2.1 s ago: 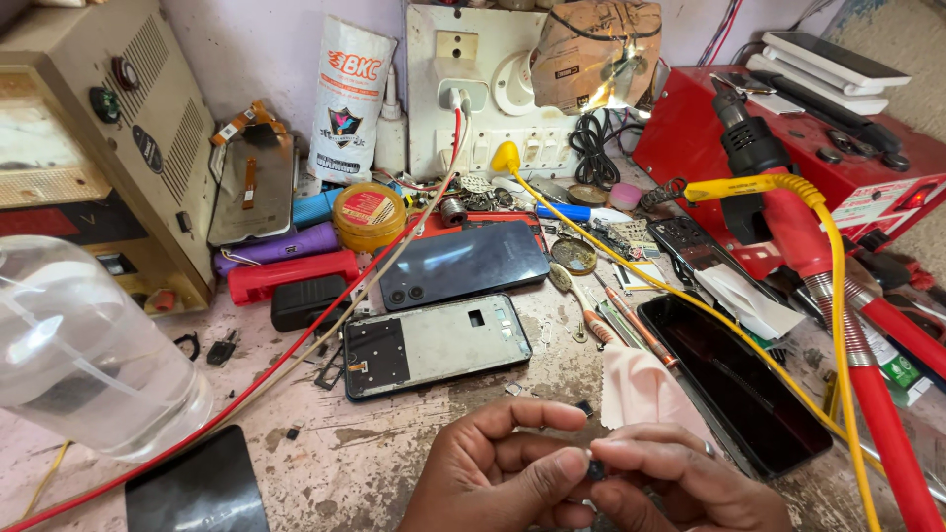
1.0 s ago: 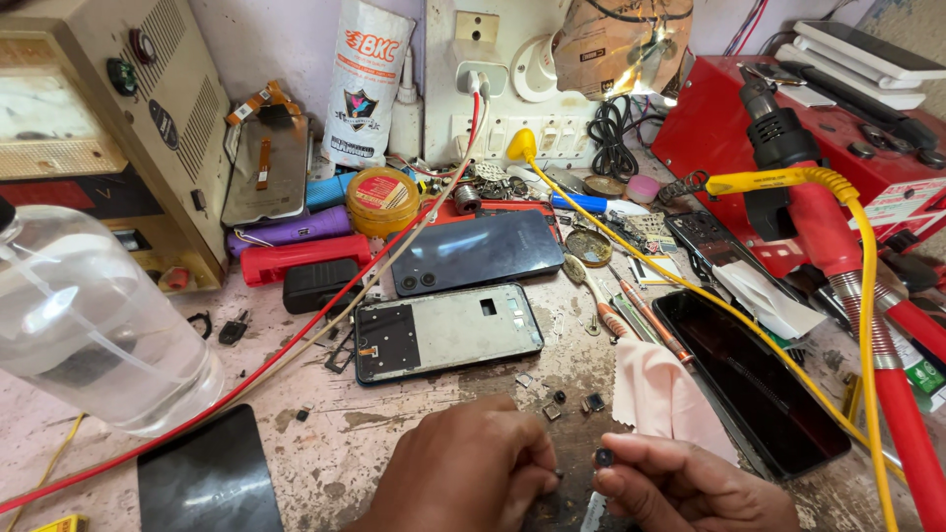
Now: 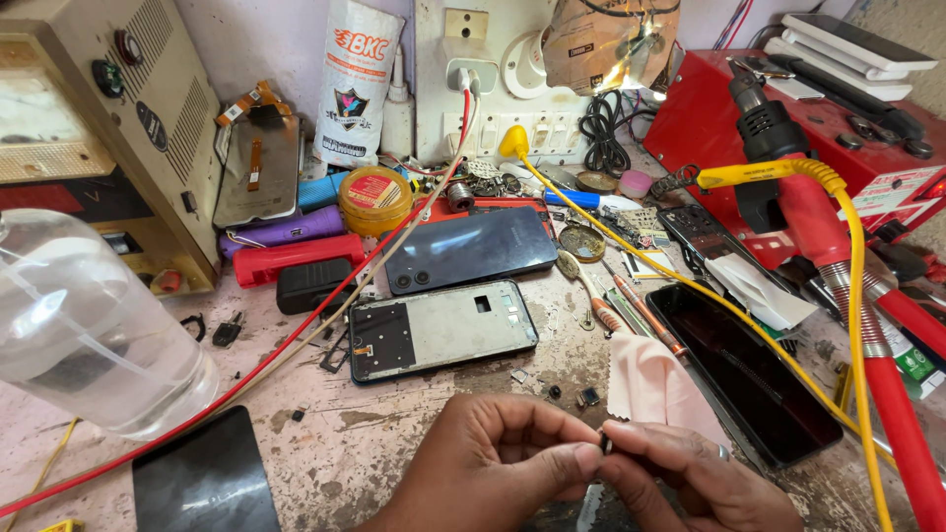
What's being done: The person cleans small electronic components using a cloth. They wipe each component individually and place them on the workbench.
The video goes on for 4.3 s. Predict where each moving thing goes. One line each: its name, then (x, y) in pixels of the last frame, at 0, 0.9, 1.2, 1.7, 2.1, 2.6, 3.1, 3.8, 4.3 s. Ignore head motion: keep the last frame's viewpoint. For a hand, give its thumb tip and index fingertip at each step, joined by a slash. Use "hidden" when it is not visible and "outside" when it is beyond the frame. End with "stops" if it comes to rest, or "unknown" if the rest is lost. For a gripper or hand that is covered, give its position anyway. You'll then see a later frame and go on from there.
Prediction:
small camera module with flex connector: (605, 443) (616, 460) (620, 467) (615, 465) (609, 464) (602, 462) (602, 461) (613, 462) (614, 467)
left hand: (585, 459)/(595, 455) (597, 478)/(605, 467) (595, 482)/(604, 469) (593, 467)/(599, 465) (588, 460)/(599, 456) (584, 447)/(591, 454) (582, 445)/(589, 448) (596, 468)/(603, 457) (594, 482)/(605, 455)
right hand: (616, 472)/(621, 433) (634, 482)/(642, 445) (631, 486)/(635, 449) (622, 479)/(630, 445) (610, 476)/(623, 439) (619, 484)/(620, 443) (636, 488)/(620, 450) (635, 479)/(642, 452) (639, 474)/(650, 449)

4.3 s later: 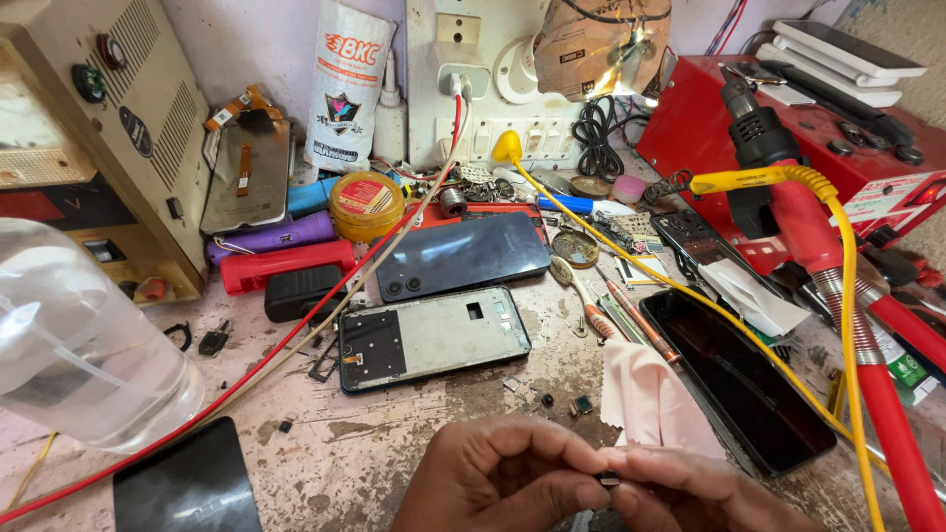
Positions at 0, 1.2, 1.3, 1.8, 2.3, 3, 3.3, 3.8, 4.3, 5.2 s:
small camera module with flex connector: (608, 479) (613, 492) (615, 496) (620, 504) (619, 499) (607, 484) (606, 494) (609, 502) (610, 501) (608, 484)
left hand: (588, 497)/(598, 468) (591, 499)/(596, 481) (593, 501)/(601, 484) (601, 513)/(604, 489) (601, 506)/(603, 489) (591, 498)/(581, 474) (597, 503)/(583, 474) (593, 509)/(592, 483) (610, 521)/(593, 486) (599, 493)/(581, 470)
right hand: (633, 485)/(644, 460) (642, 511)/(647, 470) (646, 518)/(650, 473) (646, 524)/(674, 489) (640, 517)/(675, 493) (639, 504)/(677, 477) (631, 503)/(631, 468) (631, 517)/(630, 490) (627, 523)/(642, 493) (633, 504)/(636, 468)

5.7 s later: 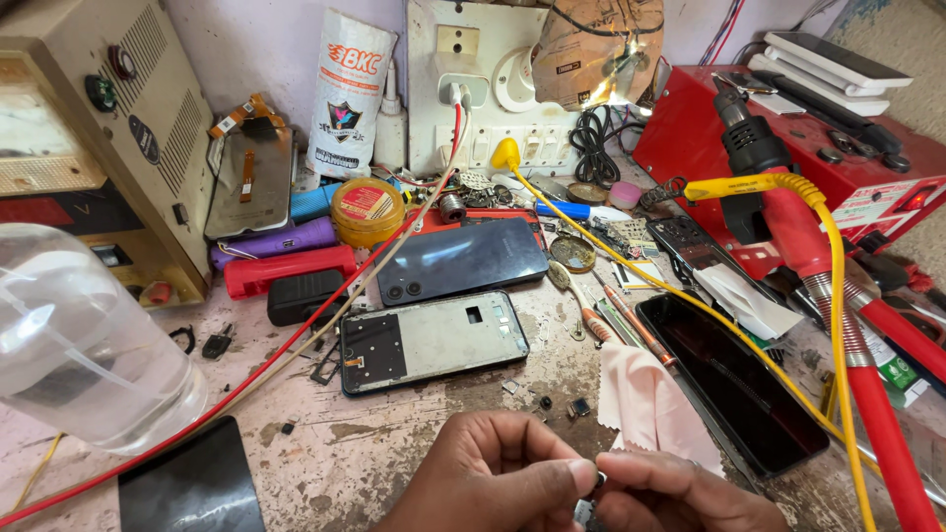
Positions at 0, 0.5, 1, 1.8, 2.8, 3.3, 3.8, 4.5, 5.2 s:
small camera module with flex connector: (597, 482) (597, 476) (597, 472) hidden (609, 492) (604, 486) (597, 491) (594, 488) (570, 434)
left hand: (580, 472)/(572, 481) (581, 471)/(576, 478) (577, 468)/(582, 470) (582, 476)/(577, 475) (580, 487)/(584, 496) (581, 481)/(583, 496) (580, 486)/(577, 496) (577, 469)/(576, 494) (531, 409)/(533, 432)
right hand: (619, 511)/(613, 470) (617, 502)/(613, 459) (608, 479)/(613, 452) (604, 477)/(610, 452) (620, 519)/(612, 472) (615, 509)/(617, 468) (610, 511)/(607, 472) (606, 505)/(608, 466) (581, 457)/(580, 421)

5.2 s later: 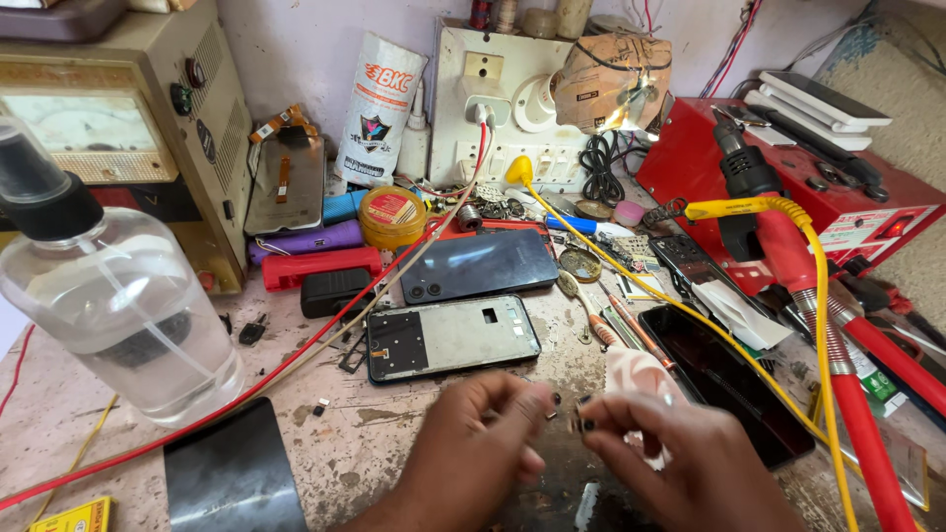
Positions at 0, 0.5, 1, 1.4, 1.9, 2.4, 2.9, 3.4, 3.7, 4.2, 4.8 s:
small camera module with flex connector: (582, 424) (494, 342) (501, 343) stops
tiny square metal frame: hidden hidden (520, 380) (520, 380) (520, 380) (520, 380) (520, 380) (520, 380) (520, 380) (551, 406) hidden
left hand: (550, 397)/(550, 420) (552, 432)/(534, 443) (554, 434)/(535, 443) (554, 435)/(536, 446) (482, 371)/(491, 344) (477, 387)/(491, 342) (475, 373)/(480, 336) (539, 431)/(540, 414) (527, 416)/(531, 399) (546, 425)/(539, 409) (526, 426)/(525, 418)
right hand: (593, 444)/(592, 413) (504, 350)/(506, 330) (515, 357)/(506, 336) (511, 356)/(497, 324) (508, 353)/(505, 334) (511, 355)/(500, 331) (545, 316)/(535, 296) (608, 409)/(601, 391) (602, 403)/(591, 385) (568, 416)/(557, 402) (560, 417)/(552, 401)

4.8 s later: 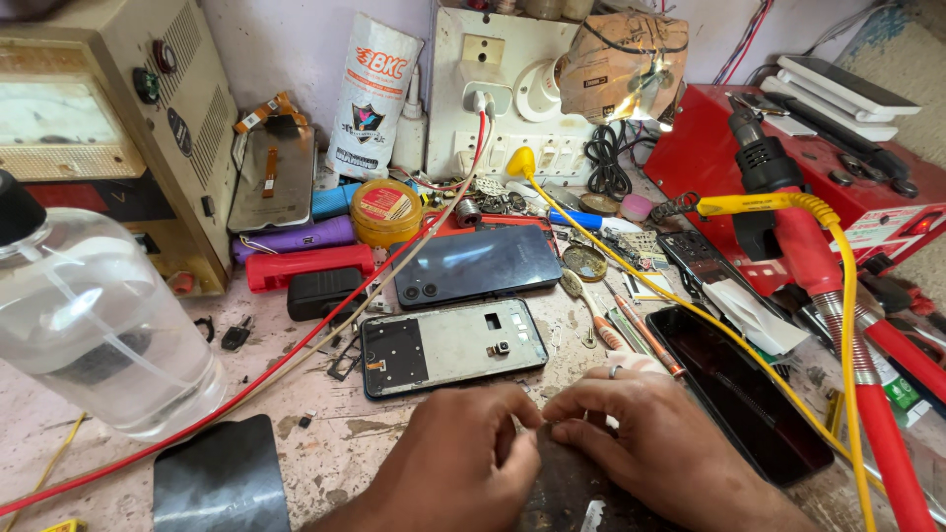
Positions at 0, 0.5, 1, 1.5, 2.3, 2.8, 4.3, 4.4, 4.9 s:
small black square camera housing: hidden hidden hidden hidden (535, 466) hidden (578, 446) (577, 450) (573, 453)
tiny round black lens: (558, 409) (558, 409) (558, 409) (558, 409) (558, 409) (608, 397) (579, 443) hidden hidden
left hand: (527, 443)/(526, 434) (568, 434)/(580, 418) (573, 437)/(579, 434) (563, 442)/(565, 431) (527, 390)/(535, 378) (549, 431)/(555, 382) (568, 460)/(569, 378) (572, 463)/(576, 381) (576, 474)/(573, 381)
right hand: (563, 431)/(554, 414) (580, 449)/(586, 422) (582, 446)/(601, 434) (583, 456)/(603, 446) (586, 414)/(576, 388) (615, 408)/(620, 396) (602, 447)/(603, 429) (602, 451)/(605, 434) (598, 460)/(604, 438)

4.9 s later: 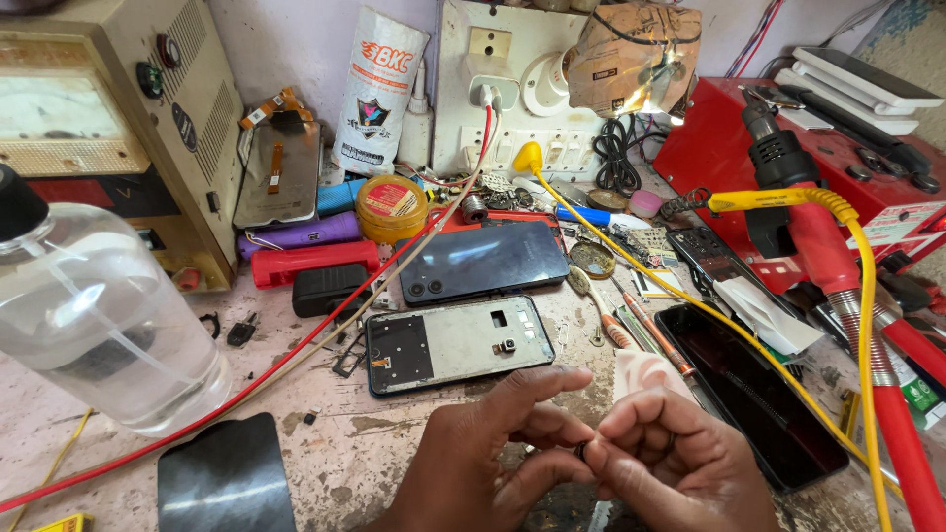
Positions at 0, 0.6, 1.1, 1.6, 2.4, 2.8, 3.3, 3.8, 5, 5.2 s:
small black square camera housing: (581, 451) (586, 458) (583, 455) (569, 446) (583, 443) (580, 444) (576, 427) (578, 438) (553, 390) (562, 402)
tiny square metal frame: (535, 461) (535, 461) (535, 461) (535, 461) (535, 461) (535, 461) (535, 461) hidden (540, 475) (617, 397)
left hand: (583, 472)/(580, 377) (591, 481)/(592, 390) (584, 474)/(589, 397) (577, 466)/(583, 379) (580, 457)/(585, 372) (580, 458)/(578, 370) (566, 440)/(559, 347) (573, 455)/(571, 365) (543, 404)/(534, 331) (553, 418)/(541, 340)
right hand: (606, 457)/(612, 435) (611, 469)/(605, 418) (599, 449)/(591, 392) (593, 442)/(585, 386) (606, 442)/(612, 375) (601, 443)/(600, 391) (611, 434)/(600, 408) (605, 437)/(595, 398) (560, 474)/(569, 460) (617, 408)/(621, 400)

